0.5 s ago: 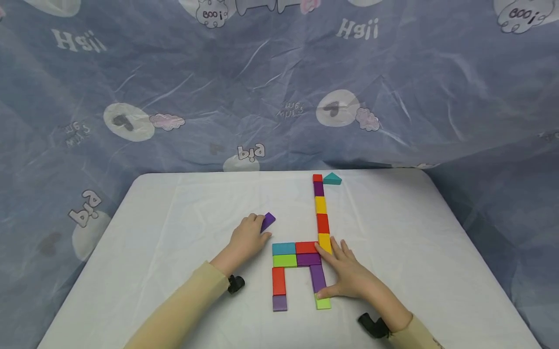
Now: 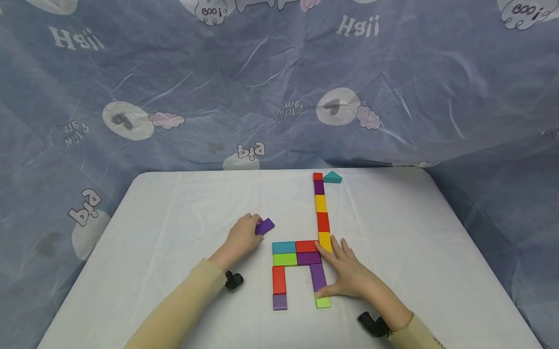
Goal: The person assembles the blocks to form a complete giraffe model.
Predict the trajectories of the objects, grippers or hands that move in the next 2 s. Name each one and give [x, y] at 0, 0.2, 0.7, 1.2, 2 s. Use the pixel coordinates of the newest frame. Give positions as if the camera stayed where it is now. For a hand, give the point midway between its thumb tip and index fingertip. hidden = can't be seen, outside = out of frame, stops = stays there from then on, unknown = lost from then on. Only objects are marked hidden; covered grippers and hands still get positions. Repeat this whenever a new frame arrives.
purple rectangular block: [265, 227] [260, 235] [257, 249] [260, 253] hidden
left hand: [268, 231] [264, 239] [261, 254] [263, 257] unknown

